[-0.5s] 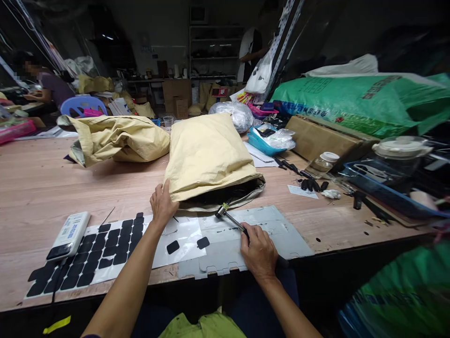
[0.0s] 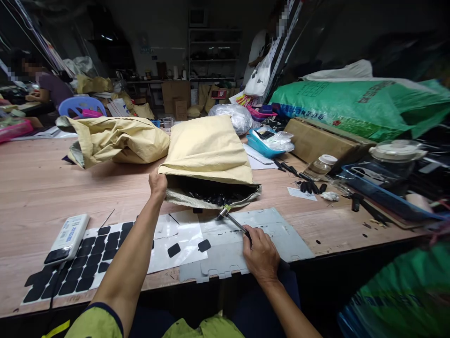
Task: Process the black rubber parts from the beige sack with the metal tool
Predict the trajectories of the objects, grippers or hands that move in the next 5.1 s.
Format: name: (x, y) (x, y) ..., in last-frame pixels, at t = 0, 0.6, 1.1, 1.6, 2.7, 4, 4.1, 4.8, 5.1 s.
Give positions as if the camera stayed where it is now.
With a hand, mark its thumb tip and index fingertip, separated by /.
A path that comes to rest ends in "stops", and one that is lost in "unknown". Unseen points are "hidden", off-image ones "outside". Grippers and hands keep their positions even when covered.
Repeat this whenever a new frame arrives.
small metal hammer with black grip: (244, 231) (245, 231) (245, 231) (245, 231) (250, 253) (243, 246) (244, 241) stops
large flat beige sack: (207, 160) (203, 171) (201, 167) (200, 171) stops
left hand: (163, 175)/(168, 169) (154, 201)/(150, 190) (203, 183)/(203, 171) (207, 206)/(202, 201) (213, 248)/(213, 243) (213, 248)/(213, 243) (213, 248)/(213, 243) (205, 301)/(205, 295) unknown
right hand: (247, 234)/(245, 226) (247, 234)/(245, 227) (247, 234)/(245, 226) (247, 234)/(245, 226) (252, 263)/(248, 241) (246, 255)/(241, 240) (247, 248)/(242, 235) (247, 239)/(243, 230) (247, 239)/(243, 229)

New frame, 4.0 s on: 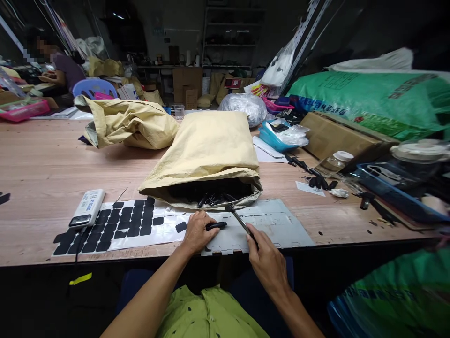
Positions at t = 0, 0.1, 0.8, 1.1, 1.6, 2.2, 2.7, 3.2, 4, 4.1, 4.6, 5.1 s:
small metal hammer with black grip: (247, 229) (248, 224) (249, 222) (249, 222) (249, 221) (249, 221) (250, 231) (242, 241) (249, 223) stops
black rubber part: hidden hidden hidden hidden hidden (203, 202) (215, 224) (215, 224) (216, 224) (216, 224) hidden hidden
left hand: (218, 228)/(218, 225) (218, 229)/(218, 225) (206, 274)/(206, 269) unknown
right hand: (249, 237)/(245, 224) (251, 231)/(247, 220) (251, 224)/(248, 215) (251, 224)/(248, 215) (251, 224)/(248, 215) (251, 224)/(247, 215) (252, 239)/(249, 223) (243, 252)/(238, 232) (253, 227)/(248, 218) stops

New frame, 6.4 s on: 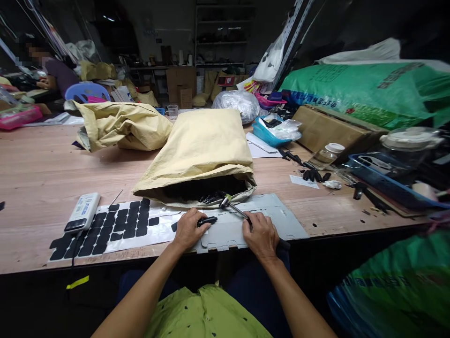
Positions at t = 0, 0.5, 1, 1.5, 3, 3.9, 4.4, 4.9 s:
small metal hammer with black grip: (246, 217) (236, 233) (232, 235) (240, 221) (247, 211) (246, 210) (245, 219) (229, 236)
left hand: (209, 223)/(208, 219) (208, 223)/(209, 219) (208, 223)/(210, 219) (208, 223)/(209, 220) (220, 218)/(221, 220) (205, 223)/(205, 221) stops
right hand: (248, 219)/(246, 211) (236, 239)/(231, 221) (235, 243)/(228, 224) (241, 225)/(237, 215) (245, 211)/(244, 205) (245, 211)/(244, 205) (242, 221)/(239, 207) (231, 243)/(224, 224)

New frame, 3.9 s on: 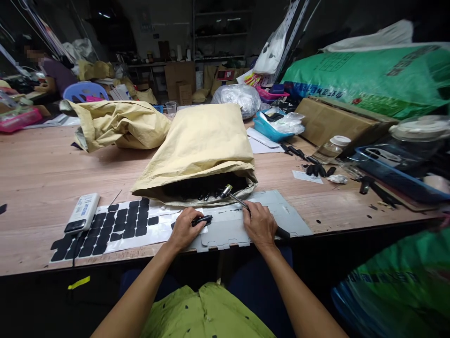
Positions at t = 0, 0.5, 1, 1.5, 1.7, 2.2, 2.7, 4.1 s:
small metal hammer with black grip: (247, 207) (245, 217) (229, 234) (222, 238) (232, 220) (242, 209) stops
left hand: (205, 221)/(205, 219) (205, 222)/(206, 219) (205, 222)/(206, 219) (205, 223)/(206, 220) (205, 223)/(206, 220) (209, 230)/(209, 226) (203, 263)/(202, 254) (206, 198)/(205, 197)
right hand: (246, 209)/(244, 203) (243, 219)/(239, 205) (231, 242)/(224, 223) (225, 242)/(217, 224) (235, 225)/(230, 212) (241, 208)/(238, 200) (241, 208)/(239, 201) (244, 207)/(242, 201)

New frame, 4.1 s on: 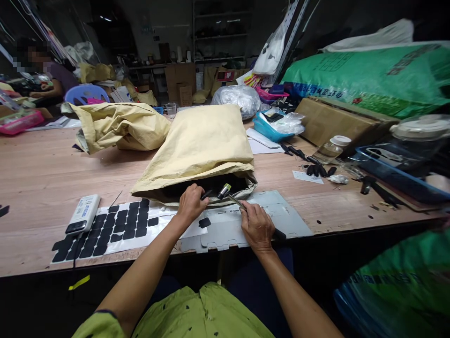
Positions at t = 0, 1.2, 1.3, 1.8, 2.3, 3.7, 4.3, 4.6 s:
small metal hammer with black grip: (243, 207) (225, 238) (226, 235) (229, 220) (238, 209) stops
black rubber part: (206, 194) (200, 223) (202, 222) (201, 222) (210, 243) hidden hidden hidden
left hand: (206, 199)/(205, 198) (202, 225)/(205, 221) (203, 225)/(205, 221) (203, 225)/(204, 221) (213, 252)/(216, 244) (205, 198)/(203, 195) (205, 217)/(205, 214) (207, 221)/(207, 217)
right hand: (243, 208)/(241, 202) (228, 244)/(220, 225) (227, 243)/(219, 223) (231, 224)/(226, 212) (238, 209)/(236, 202) (239, 210)/(236, 201) stops

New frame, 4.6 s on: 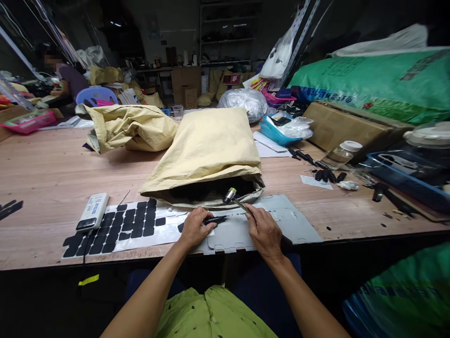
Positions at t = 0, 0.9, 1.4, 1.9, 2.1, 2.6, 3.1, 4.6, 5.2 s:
small metal hammer with black grip: (250, 213) (235, 233) (246, 216) (253, 210) (254, 209) (253, 208) (254, 208) (237, 235) (231, 233)
black rubber part: (214, 220) (214, 220) (214, 220) (222, 234) (228, 295) hidden hidden hidden hidden
left hand: (214, 222)/(214, 218) (214, 222)/(215, 219) (214, 224)/(214, 219) (222, 242)/(223, 236) (227, 295)/(230, 287) (213, 284)/(216, 270) (206, 200)/(204, 200) (212, 222)/(212, 219) (213, 223)/(212, 219)
right hand: (249, 214)/(245, 203) (236, 241)/(228, 220) (247, 219)/(242, 208) (253, 210)/(252, 202) (253, 210)/(252, 202) (253, 210)/(252, 202) (253, 210)/(252, 202) (238, 241)/(230, 222) (234, 236)/(226, 220)

